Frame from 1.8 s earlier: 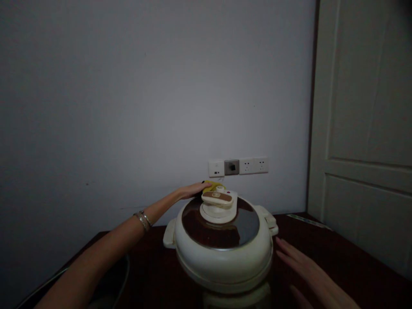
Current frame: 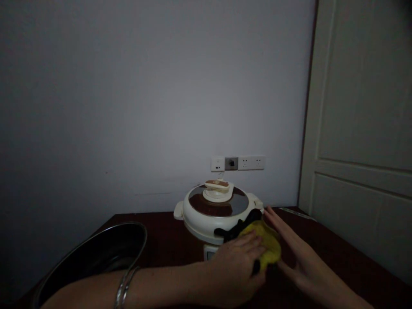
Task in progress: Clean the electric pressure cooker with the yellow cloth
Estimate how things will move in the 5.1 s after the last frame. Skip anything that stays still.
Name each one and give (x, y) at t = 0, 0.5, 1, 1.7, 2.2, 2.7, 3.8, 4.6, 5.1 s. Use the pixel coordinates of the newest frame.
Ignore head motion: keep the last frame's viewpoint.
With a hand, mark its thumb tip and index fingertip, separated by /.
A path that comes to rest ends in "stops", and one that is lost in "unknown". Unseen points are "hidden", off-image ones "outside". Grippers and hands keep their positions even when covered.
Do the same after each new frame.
yellow cloth with black edging: (260, 240) (275, 185) (234, 177) (236, 202) (235, 204) (229, 211) (220, 176) (229, 179) (237, 198)
left hand: (272, 275)/(275, 248) (210, 203)/(216, 200) (206, 187)/(208, 180) (212, 184)/(211, 189) (212, 182)/(212, 189) stops
right hand: (274, 250)/(264, 217) (279, 188)/(275, 187) (236, 185)/(234, 190) (232, 208)/(227, 199) (228, 212)/(224, 202) (219, 228)/(213, 213) (224, 178)/(224, 182) (232, 185)/(236, 197) (230, 205)/(227, 209)

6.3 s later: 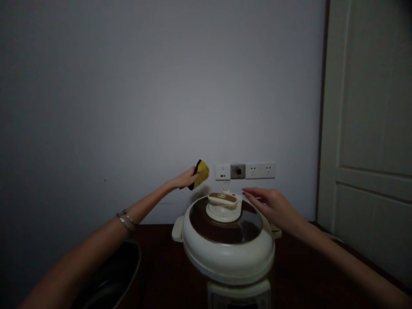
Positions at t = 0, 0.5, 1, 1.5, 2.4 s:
yellow cloth with black edging: (200, 173) (215, 187) (204, 196) (203, 204) (222, 220)
left hand: (202, 175)/(202, 173) (214, 192)/(214, 199) (204, 202)/(203, 209) (209, 212)/(212, 212) (238, 256)/(239, 228)
right hand: (247, 196)/(239, 194) (226, 204)/(221, 199) (226, 205)/(222, 201) (226, 204)/(222, 202) (225, 203)/(223, 205)

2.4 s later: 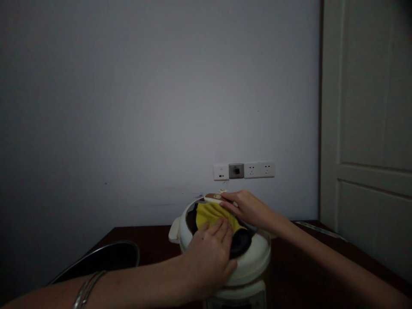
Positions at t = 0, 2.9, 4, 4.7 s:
yellow cloth with black edging: (218, 220) (243, 269) (216, 185) (205, 190)
left hand: (233, 257)/(234, 228) (213, 237)/(225, 232) (214, 186)/(215, 186) (207, 197)/(211, 201)
right hand: (220, 203)/(219, 205) (239, 207)/(233, 192) (245, 209)/(236, 192) (228, 203)/(226, 205)

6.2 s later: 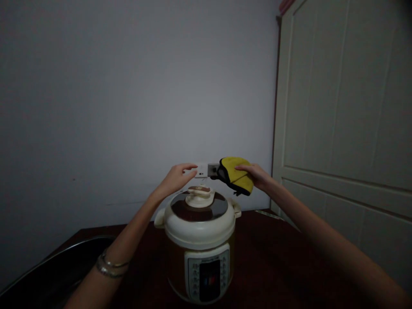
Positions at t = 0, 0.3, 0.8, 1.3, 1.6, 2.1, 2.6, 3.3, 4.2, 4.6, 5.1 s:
yellow cloth with black edging: (235, 175) (216, 174) (211, 186) (200, 179) (201, 185) (208, 178) (213, 181) (221, 187) (210, 184) (219, 191) (224, 176)
left hand: (199, 172)/(200, 169) (199, 189)/(203, 188) (198, 189)/(205, 188) (198, 199)/(201, 189) (195, 200)/(199, 190) (195, 199)/(200, 191) (195, 199)/(200, 191) (195, 198)/(200, 191) (195, 197)/(199, 190) (196, 196)/(200, 190) (185, 183)/(192, 184)
right hand: (233, 169)/(231, 168) (215, 176)/(212, 175) (217, 192)/(203, 190) (210, 179)/(195, 175) (210, 191)/(194, 190) (214, 180)/(198, 176) unknown

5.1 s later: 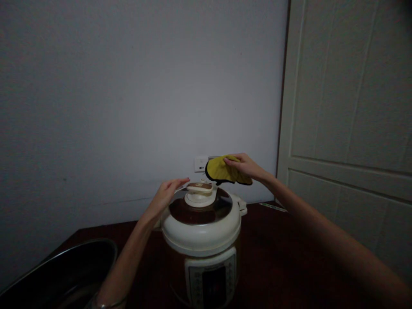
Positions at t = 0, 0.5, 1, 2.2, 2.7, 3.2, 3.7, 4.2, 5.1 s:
yellow cloth with black edging: (227, 171) (191, 192) (221, 177) (181, 181) (227, 189) (211, 179) (220, 195) (210, 191) (193, 178)
left hand: (182, 181)/(191, 181) (171, 199)/(176, 203) (162, 207)/(165, 203) (159, 212)/(163, 206) (158, 212)/(163, 206) (158, 212)/(164, 206) (158, 212)/(164, 206) (157, 207)/(158, 196) (195, 180)/(197, 182)
right hand: (221, 164)/(218, 169) (196, 196)/(184, 199) (218, 178)/(209, 175) (185, 177)/(185, 181) (220, 182)/(220, 188) (213, 180)/(212, 185) (214, 205)/(206, 202) (215, 194)/(211, 199) (247, 225)/(241, 208)

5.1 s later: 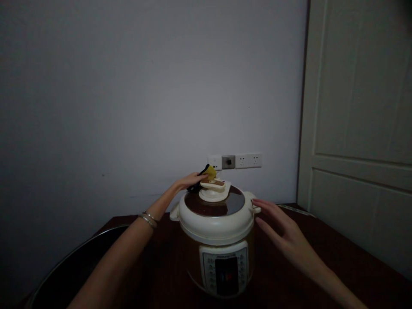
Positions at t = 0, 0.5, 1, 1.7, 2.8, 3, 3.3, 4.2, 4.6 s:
yellow cloth with black edging: (206, 175) (201, 177) (195, 185) (216, 202) (206, 204) (206, 203) (204, 196) (203, 193) (218, 195)
left hand: (208, 177)/(210, 179) (202, 182)/(205, 186) (202, 188)/(203, 194) (226, 222)/(229, 211) (192, 196)/(201, 202) (202, 206)/(205, 199) (199, 206)/(210, 201) (200, 202)/(213, 198) (215, 202)/(228, 201)
right hand: (258, 219)/(252, 203) (267, 232)/(260, 212) (261, 232)/(253, 214) (253, 207)/(244, 192) (225, 209)/(208, 202) (214, 216)/(207, 203) (213, 205)/(202, 200) (217, 201)/(201, 203) (230, 202)/(206, 198)

